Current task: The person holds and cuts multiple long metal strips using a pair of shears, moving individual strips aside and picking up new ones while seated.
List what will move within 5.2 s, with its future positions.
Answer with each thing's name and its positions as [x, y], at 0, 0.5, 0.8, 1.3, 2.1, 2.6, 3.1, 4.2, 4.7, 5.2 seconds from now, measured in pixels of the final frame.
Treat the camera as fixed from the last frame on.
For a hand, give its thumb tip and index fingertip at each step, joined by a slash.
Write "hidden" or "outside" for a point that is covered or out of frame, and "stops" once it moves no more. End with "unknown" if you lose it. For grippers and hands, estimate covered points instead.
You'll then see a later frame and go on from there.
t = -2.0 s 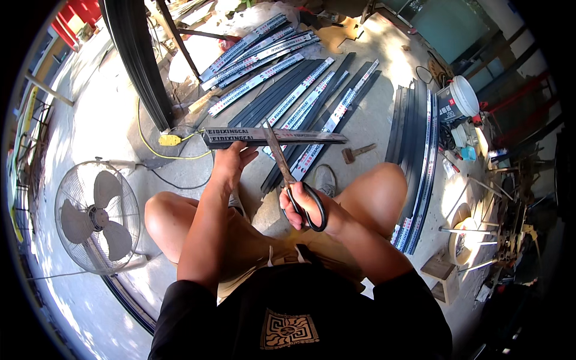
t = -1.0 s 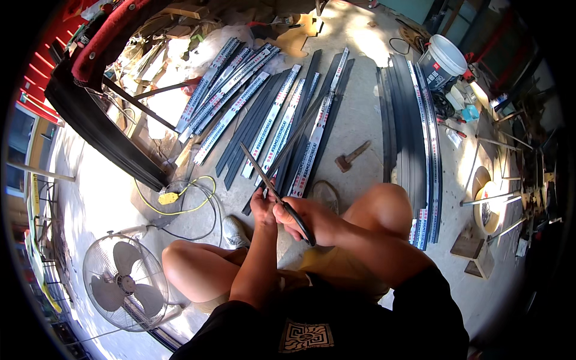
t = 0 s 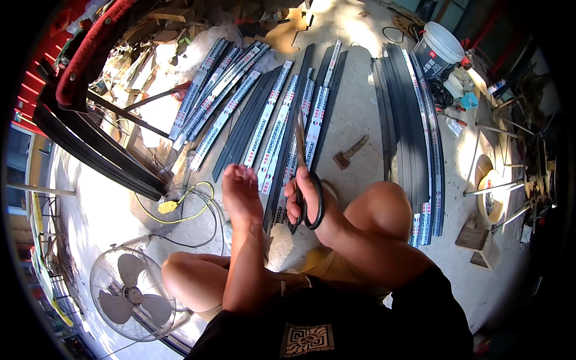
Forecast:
black-handled shears: [303, 175] [293, 178] [293, 172] [302, 175] [301, 176] [352, 150] [389, 129] [358, 126] [353, 119] [339, 117]
left hand: [229, 168]/[235, 165] outside outside outside [319, 358]/outside [251, 185]/[247, 176] [275, 211]/[270, 200] [258, 198]/[255, 190] [208, 176]/[203, 168] [205, 173]/[196, 165]
right hand: [304, 165]/[289, 192] [292, 171]/[282, 200] [289, 171]/[282, 195] [300, 166]/[289, 194] [295, 171]/[288, 190] [370, 135]/[335, 160] [408, 114]/[384, 124] [372, 103]/[351, 123] [364, 98]/[346, 118] [350, 96]/[333, 118]

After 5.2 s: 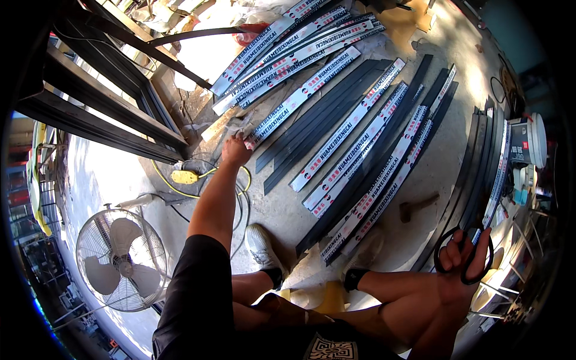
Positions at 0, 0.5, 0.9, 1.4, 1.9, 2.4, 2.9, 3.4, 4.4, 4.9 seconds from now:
black-handled shears: [468, 239] [464, 240] [464, 237] [431, 249] [349, 224] [353, 214] hidden hidden hidden hidden
metal strip with white printed film: [303, 94] [301, 107] [309, 125] [254, 248] [252, 254] [261, 247] [278, 211] [286, 201] [447, 157] [452, 164]
left hand: [250, 148]/[242, 132] [255, 152]/[252, 150] [266, 162]/[257, 157] [223, 259]/[236, 251] [238, 261]/[238, 258] [262, 273]/[251, 265] [284, 278]/[267, 263] [312, 294]/[302, 277] [304, 300]/[302, 283] [302, 303]/[302, 283]
right hand: [490, 226]/[463, 237] [485, 228]/[455, 242] [482, 231]/[454, 245] [427, 244]/[414, 251] [344, 234]/[356, 229] [343, 225]/[362, 211] [310, 228]/[301, 224] [302, 237]/[302, 237] [459, 221]/[435, 221] [466, 221]/[445, 219]

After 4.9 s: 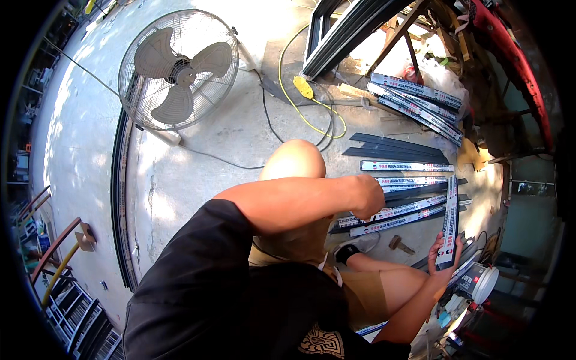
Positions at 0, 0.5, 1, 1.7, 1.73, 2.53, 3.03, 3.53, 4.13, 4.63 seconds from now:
metal strip with white printed film: [449, 223] [449, 228] [449, 230] [446, 214] [446, 215] [446, 210] [460, 210] [455, 218] [454, 212] [457, 216]
long thin gray sealing cord: [203, 154] [203, 154] [203, 154] [203, 154] [203, 154] [289, 147] [349, 167] [211, 186] [185, 157] [170, 180]
left hand: [365, 218]/[371, 207] [330, 76]/[333, 75] [287, 198]/[293, 200] [318, 146]/[313, 142] [321, 144]/[316, 139] [343, 115]/[344, 116] [427, 186]/[438, 185] [402, 154]/[408, 145] [229, 183]/[229, 180] [183, 249]/[182, 249]
right hand: [459, 234]/[449, 229] [458, 240]/[448, 234] [456, 247]/[445, 241] [457, 237]/[442, 229] [457, 237]/[442, 230] [454, 231]/[441, 227] [463, 219]/[448, 212] [462, 224]/[453, 213] [466, 220]/[457, 206] [466, 224]/[459, 210]

